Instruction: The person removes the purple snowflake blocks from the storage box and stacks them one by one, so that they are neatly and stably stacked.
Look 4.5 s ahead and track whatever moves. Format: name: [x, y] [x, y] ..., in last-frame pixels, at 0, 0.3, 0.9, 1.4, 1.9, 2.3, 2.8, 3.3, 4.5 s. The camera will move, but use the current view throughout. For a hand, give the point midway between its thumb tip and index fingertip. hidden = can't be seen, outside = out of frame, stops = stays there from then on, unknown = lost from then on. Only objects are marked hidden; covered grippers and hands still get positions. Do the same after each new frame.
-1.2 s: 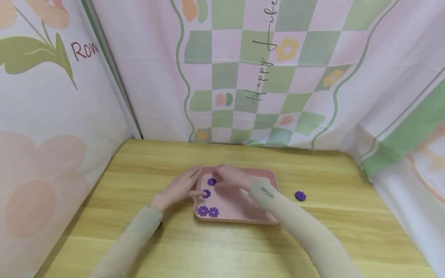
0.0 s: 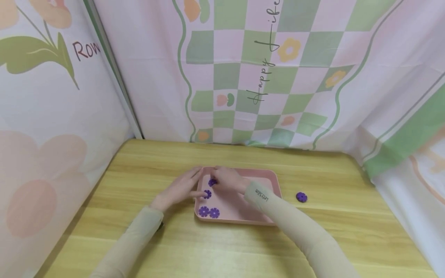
purple snowflake block: [212, 182] [212, 183] [213, 183] [215, 183] [226, 181] [236, 178] [248, 176] [261, 177] [293, 185]
right hand: [221, 183] [221, 183] [223, 185] [226, 185] [236, 183] [244, 180] [256, 179] [270, 178] [304, 187]

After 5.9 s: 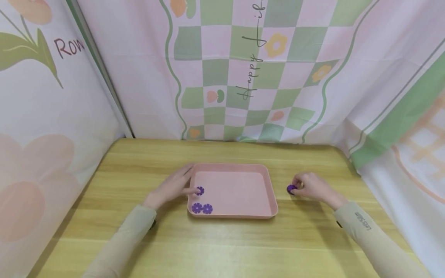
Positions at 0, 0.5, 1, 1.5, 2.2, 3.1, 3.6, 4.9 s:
right hand: [301, 190] [301, 190] [298, 182] [281, 177] [251, 176] [225, 183] [216, 186] [209, 191]

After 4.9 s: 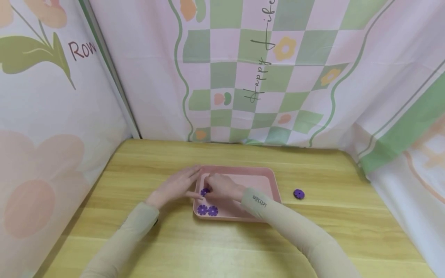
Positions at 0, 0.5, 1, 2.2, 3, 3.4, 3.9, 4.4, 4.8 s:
purple snowflake block: [204, 192] [205, 192] [209, 190] [239, 182] [265, 176] [278, 177] [293, 183] [298, 191] [299, 193]
right hand: [215, 193] [216, 194] [220, 192] [249, 184] [275, 178] [288, 180] [303, 186] [310, 194] [310, 195]

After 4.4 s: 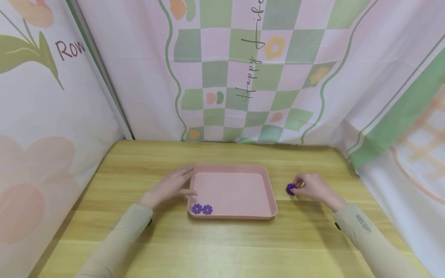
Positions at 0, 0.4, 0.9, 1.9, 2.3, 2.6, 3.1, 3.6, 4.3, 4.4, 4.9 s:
right hand: [302, 190] [302, 191] [302, 190] [288, 180] [271, 181] [258, 184] [239, 191] [225, 200] [218, 208] stops

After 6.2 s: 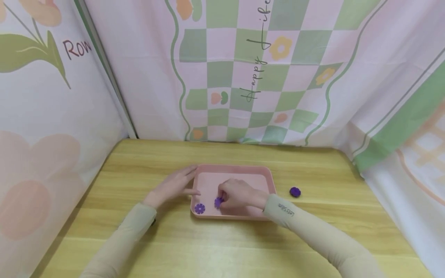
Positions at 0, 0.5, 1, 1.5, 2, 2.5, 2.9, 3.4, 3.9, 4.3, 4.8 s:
purple snowflake block: [219, 202] [232, 198] [245, 188] [262, 183] [274, 182] [286, 182] [293, 186] [295, 189] stops
right hand: [230, 203] [244, 199] [257, 190] [273, 186] [285, 185] [298, 186] [304, 190] stops

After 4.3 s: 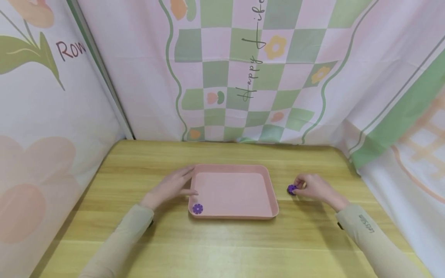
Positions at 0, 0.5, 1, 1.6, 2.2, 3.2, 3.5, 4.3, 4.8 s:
right hand: [303, 190] [303, 190] [299, 184] [283, 184] [266, 187] [232, 198] [225, 200] [213, 205] [208, 208]

